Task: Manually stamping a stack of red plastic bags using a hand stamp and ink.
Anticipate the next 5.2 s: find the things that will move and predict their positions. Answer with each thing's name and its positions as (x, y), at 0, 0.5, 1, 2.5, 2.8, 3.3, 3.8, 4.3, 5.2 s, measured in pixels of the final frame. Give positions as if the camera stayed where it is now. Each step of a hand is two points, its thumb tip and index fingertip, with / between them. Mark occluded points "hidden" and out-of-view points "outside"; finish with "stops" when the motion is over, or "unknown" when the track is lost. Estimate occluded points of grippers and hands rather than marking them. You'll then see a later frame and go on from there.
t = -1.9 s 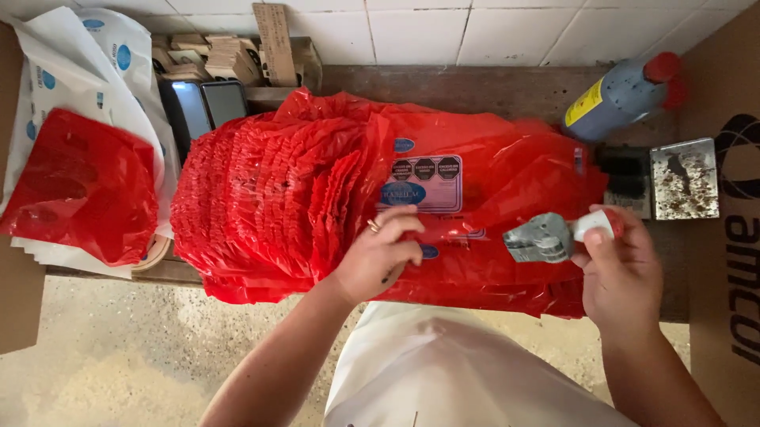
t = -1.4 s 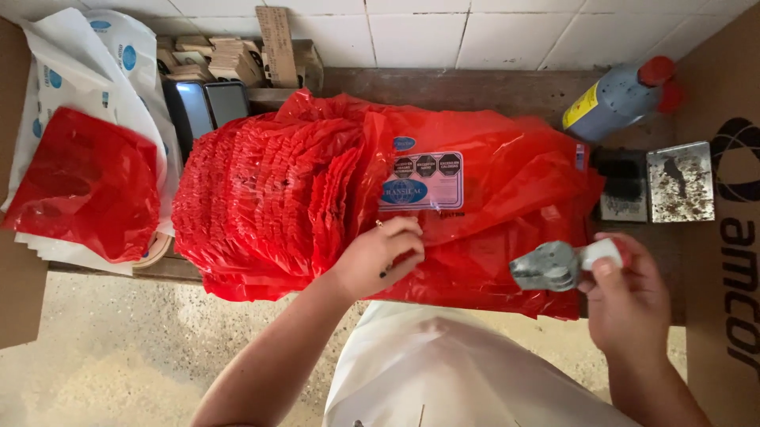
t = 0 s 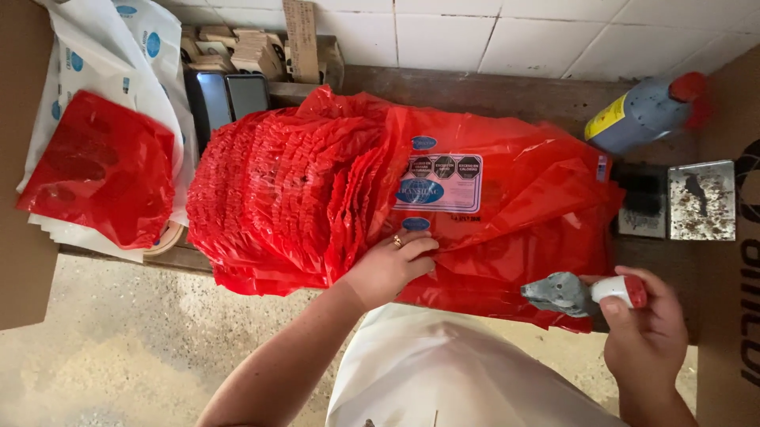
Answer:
grey hand stamp with red and white handle: (579, 293) (523, 295) (534, 244) (535, 241) (563, 260) (462, 266) (548, 278) (719, 200) (626, 239)
left hand: (420, 266)/(430, 265) (428, 260)/(445, 237) (422, 268)/(423, 258) (405, 275)/(410, 273) (414, 246)/(413, 247) (411, 224)/(410, 221) (406, 221)/(401, 222) (401, 224)/(394, 228) (397, 282)/(410, 271)
right hand: (608, 297)/(619, 272) (553, 271)/(533, 269) (556, 238)/(563, 209) (565, 240)/(573, 216) (599, 262)/(613, 237) (450, 278)/(463, 255) (570, 292)/(591, 266) (734, 209)/outside (672, 237)/(659, 222)

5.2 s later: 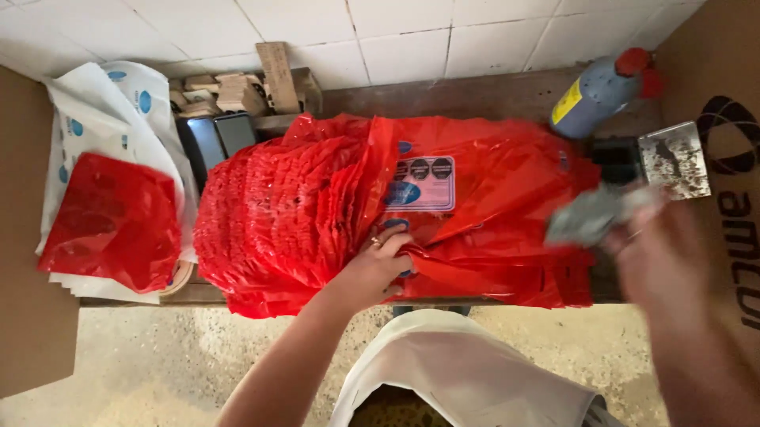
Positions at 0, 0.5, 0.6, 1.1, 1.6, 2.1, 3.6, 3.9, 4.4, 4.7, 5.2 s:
grey hand stamp with red and white handle: (603, 213) (485, 294) (489, 267) (467, 252) (444, 255) (482, 237) (481, 239) (516, 246) (445, 254) (478, 223) (490, 271)
left hand: (398, 287)/(409, 275) (406, 248)/(406, 245) (406, 248)/(406, 244) (391, 251)/(404, 254) (413, 275)/(413, 240) (405, 310)/(412, 263) (405, 287)/(417, 264) (415, 270)/(409, 265) (406, 233)/(407, 227) (408, 272)/(417, 251) (412, 243)/(413, 235)
right hand: (643, 204)/(630, 193) (512, 267)/(481, 253) (522, 249)/(492, 230) (478, 257)/(485, 217) (445, 266)/(447, 237) (501, 235)/(511, 202) (495, 244)/(509, 215) (543, 244)/(555, 219) (441, 266)/(449, 240) (492, 226)/(507, 196) (506, 282)/(522, 250)

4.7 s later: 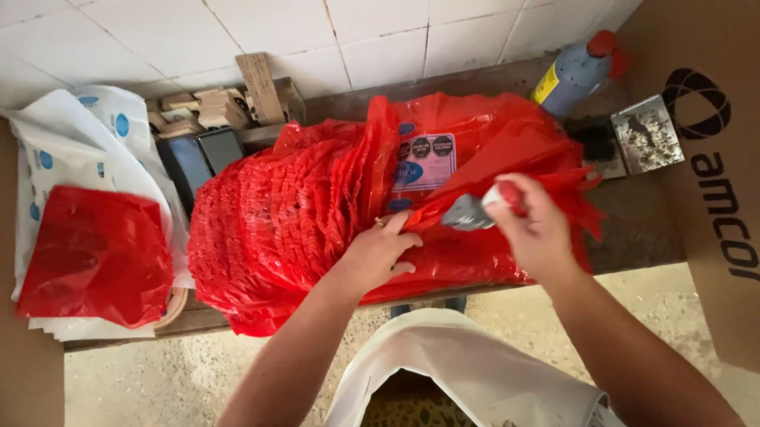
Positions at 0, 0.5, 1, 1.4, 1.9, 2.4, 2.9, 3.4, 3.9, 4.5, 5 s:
grey hand stamp with red and white handle: (481, 208) (497, 254) (452, 226) (510, 230) (439, 243) (511, 211) (441, 245) (494, 210) (504, 257) (440, 229) (662, 115)
left hand: (414, 267)/(420, 245) (414, 238)/(413, 230) (407, 274)/(415, 260) (410, 249)/(412, 249) (413, 248)/(408, 237) (410, 256)/(408, 256) (401, 229)/(399, 226) (393, 241)/(398, 245) (405, 248)/(403, 250) (402, 244)/(398, 233) (393, 231)/(393, 232)
right hand: (495, 209)/(505, 178) (513, 262)/(525, 229) (454, 228)/(458, 196) (527, 231)/(537, 198) (436, 253)/(438, 226) (533, 213)/(535, 187) (440, 259)/(441, 233) (513, 208)/(523, 175) (525, 262)/(532, 226) (440, 234)/(441, 203) (687, 120)/(725, 82)

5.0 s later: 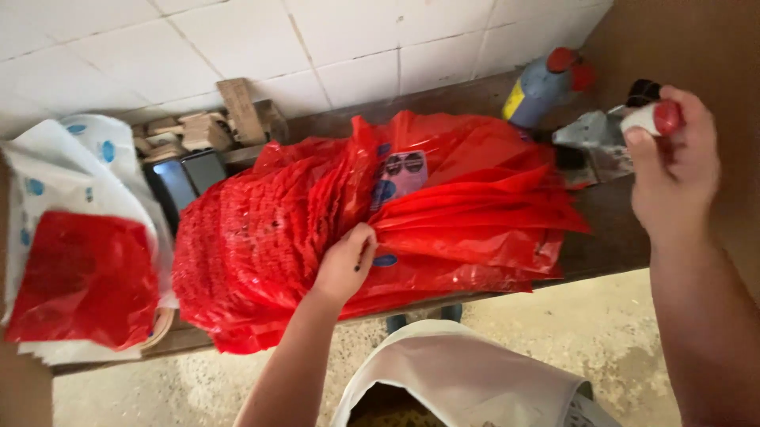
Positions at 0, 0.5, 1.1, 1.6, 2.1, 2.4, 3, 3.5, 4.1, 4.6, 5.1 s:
grey hand stamp with red and white handle: (613, 127) (581, 129) (568, 176) (438, 248) (401, 251) (411, 245) (448, 229) (451, 258) (397, 247) (438, 224) (450, 230)
left hand: (372, 245)/(371, 246) (384, 273)/(387, 267) (379, 265)/(381, 271) (376, 257)/(375, 246) (361, 249)/(367, 247) (364, 251)/(372, 256) (373, 288)/(378, 266) (367, 248)/(372, 249) (364, 255)/(368, 251) (375, 266)/(371, 259) (375, 259)/(374, 258)
right hand: (635, 131)/(666, 95) (586, 132)/(590, 107) (603, 167)/(603, 145) (455, 237)/(453, 207) (398, 263)/(399, 235) (414, 257)/(419, 227) (465, 224)/(471, 197) (478, 243)/(473, 222) (395, 256)/(396, 226) (456, 212)/(461, 188) (467, 215)/(470, 194)

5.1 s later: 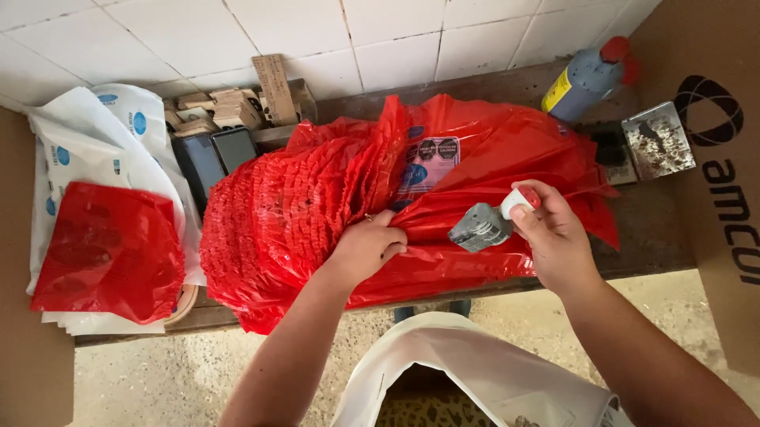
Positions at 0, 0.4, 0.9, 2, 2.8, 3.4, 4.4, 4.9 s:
grey hand stamp with red and white handle: (493, 221) (447, 254) (466, 212) (487, 214) (454, 219) (438, 252) (647, 131) (626, 120)
left hand: (405, 247)/(403, 246) (401, 231)/(403, 229) (400, 269)/(406, 254) (407, 254)/(403, 247) (408, 268)/(411, 251) (400, 228)/(403, 227) (375, 256)/(393, 261) (396, 274)/(395, 266)
right hand: (513, 205)/(515, 184) (445, 267)/(445, 239) (486, 206)/(489, 173) (503, 213)/(514, 181) (453, 218)/(457, 188) (438, 263)/(436, 239) (660, 138)/(672, 104) (634, 122)/(643, 93)

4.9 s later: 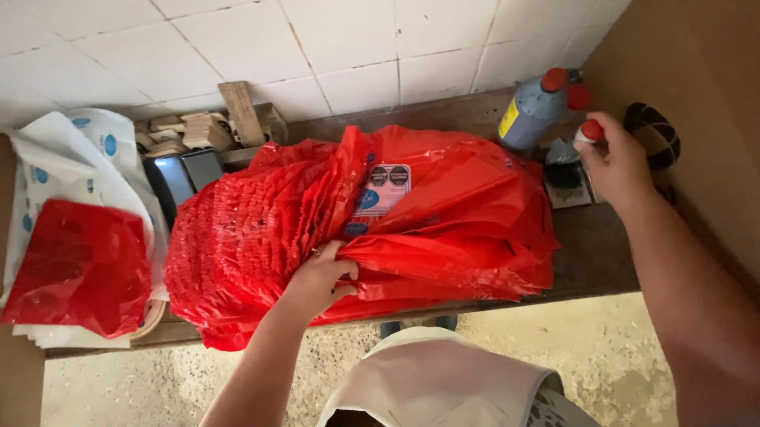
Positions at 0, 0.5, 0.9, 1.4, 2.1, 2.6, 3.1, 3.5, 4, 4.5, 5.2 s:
grey hand stamp with red and white handle: (574, 144) (544, 203) (399, 255) (381, 260) (388, 229) (400, 228) (429, 247) (402, 257) (391, 243) (425, 242) (384, 243)
stack of red plastic bags with labels: (444, 218) (429, 216) (431, 212) (428, 211) (429, 210) (439, 205) (433, 205) stops
left hand: (353, 290)/(352, 283) (347, 258)/(350, 260) (350, 243)/(345, 244) (345, 245)/(342, 245) (371, 300)/(370, 299) (361, 296)/(369, 273) (362, 266)/(364, 267) (353, 262)/(352, 256) (359, 285)/(368, 271) (362, 264)/(367, 266) (356, 284)/(357, 273)
right hand: (580, 146)/(588, 119) (583, 182)/(575, 181) (412, 253)/(412, 219) (382, 269)/(381, 241) (404, 215)/(407, 191) (417, 214)/(418, 193) (451, 232)/(448, 211) (410, 262)/(414, 227) (387, 248)/(391, 216) (445, 238)/(453, 210) (378, 244)/(381, 215)

